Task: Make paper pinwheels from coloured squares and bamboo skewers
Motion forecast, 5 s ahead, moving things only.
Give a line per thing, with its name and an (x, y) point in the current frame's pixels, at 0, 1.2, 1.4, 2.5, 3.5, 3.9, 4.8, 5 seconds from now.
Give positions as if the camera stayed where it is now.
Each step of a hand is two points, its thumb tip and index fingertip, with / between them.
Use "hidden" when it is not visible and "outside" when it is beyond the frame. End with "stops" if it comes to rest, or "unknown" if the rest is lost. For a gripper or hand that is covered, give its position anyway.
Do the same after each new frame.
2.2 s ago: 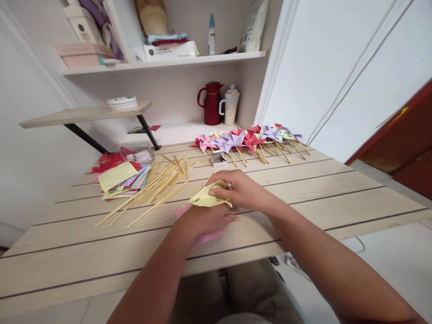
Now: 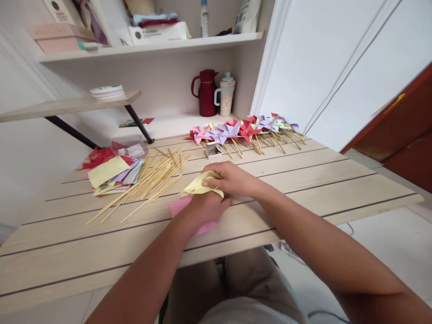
yellow paper square being folded into a pinwheel: (202, 184) (204, 149) (205, 148) (207, 172) (197, 162) (197, 163) (183, 155) (186, 159)
right hand: (204, 185)/(206, 185) (207, 149)/(206, 150) (208, 150)/(207, 152) (210, 165)/(215, 170) (211, 158)/(206, 139) (212, 153)/(206, 152) (205, 166)/(199, 165) (205, 166)/(203, 166)

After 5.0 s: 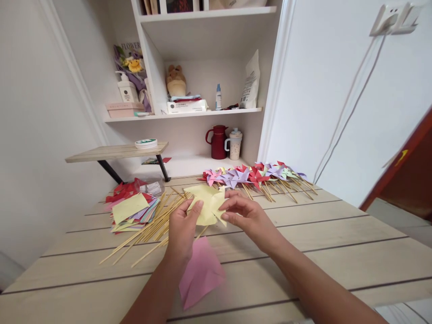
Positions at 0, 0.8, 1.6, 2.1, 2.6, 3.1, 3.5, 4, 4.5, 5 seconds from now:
yellow paper square being folded into a pinwheel: (206, 204) (212, 206) (213, 206) (218, 208) (226, 212) (204, 201) (210, 206) (211, 205) (214, 207) (214, 209)
left hand: (204, 201)/(203, 197) (212, 203)/(210, 201) (213, 203)/(212, 203) (218, 208)/(217, 210) (224, 214)/(222, 219) (204, 201)/(203, 198) (210, 204)/(209, 199) (211, 204)/(213, 201) (215, 206)/(216, 204) (217, 208)/(216, 210)
right hand: (223, 213)/(221, 213) (219, 216)/(218, 217) (219, 214)/(222, 220) (221, 210)/(227, 217) (225, 204)/(235, 219) (222, 209)/(218, 218) (229, 202)/(220, 208) (221, 216)/(216, 212) (219, 218)/(221, 222) (221, 214)/(226, 221)

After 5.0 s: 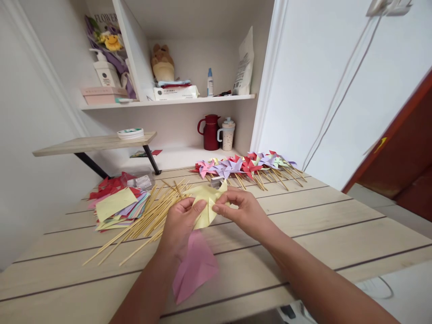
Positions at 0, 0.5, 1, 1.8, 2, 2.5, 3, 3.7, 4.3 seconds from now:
yellow paper square being folded into a pinwheel: (206, 202) (210, 201) (207, 197) (215, 212) (215, 203) (221, 193) (214, 201) (224, 191) (228, 200)
left hand: (208, 200)/(208, 202) (212, 202)/(210, 206) (206, 201)/(205, 201) (211, 206)/(216, 206) (193, 194)/(190, 181) (222, 206)/(213, 189) (214, 202)/(212, 196) (213, 182)/(207, 177) (227, 195)/(223, 198)
right hand: (213, 206)/(218, 213) (214, 206)/(220, 213) (216, 200)/(218, 184) (218, 202)/(215, 205) (220, 197)/(220, 199) (224, 191)/(221, 191) (218, 199)/(217, 200) (226, 189)/(226, 187) (224, 197)/(225, 196)

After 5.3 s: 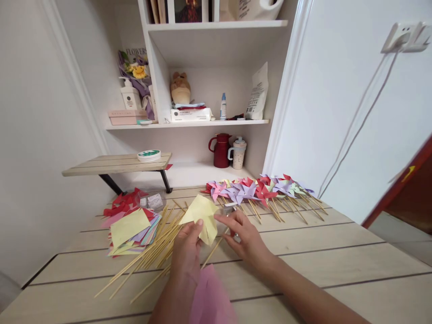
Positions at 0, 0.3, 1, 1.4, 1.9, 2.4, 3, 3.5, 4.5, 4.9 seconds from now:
yellow paper square being folded into a pinwheel: (202, 217) (209, 218) (215, 220) (218, 222) (219, 223) (217, 222) (228, 233) (234, 235) (231, 231) (231, 233)
left hand: (207, 219)/(204, 221) (212, 221)/(210, 223) (216, 225)/(217, 228) (220, 226)/(218, 229) (220, 227)/(218, 229) (217, 228)/(218, 235) (224, 233)/(226, 236) (229, 235)/(230, 237) (228, 231)/(227, 232) (224, 232)/(223, 234)
right hand: (226, 233)/(215, 218) (223, 235)/(216, 234) (221, 230)/(228, 241) (222, 229)/(233, 242) (222, 229)/(235, 243) (222, 230)/(228, 238) (227, 236)/(227, 214) (230, 235)/(229, 233) (230, 235)/(226, 229) (227, 236)/(222, 230)

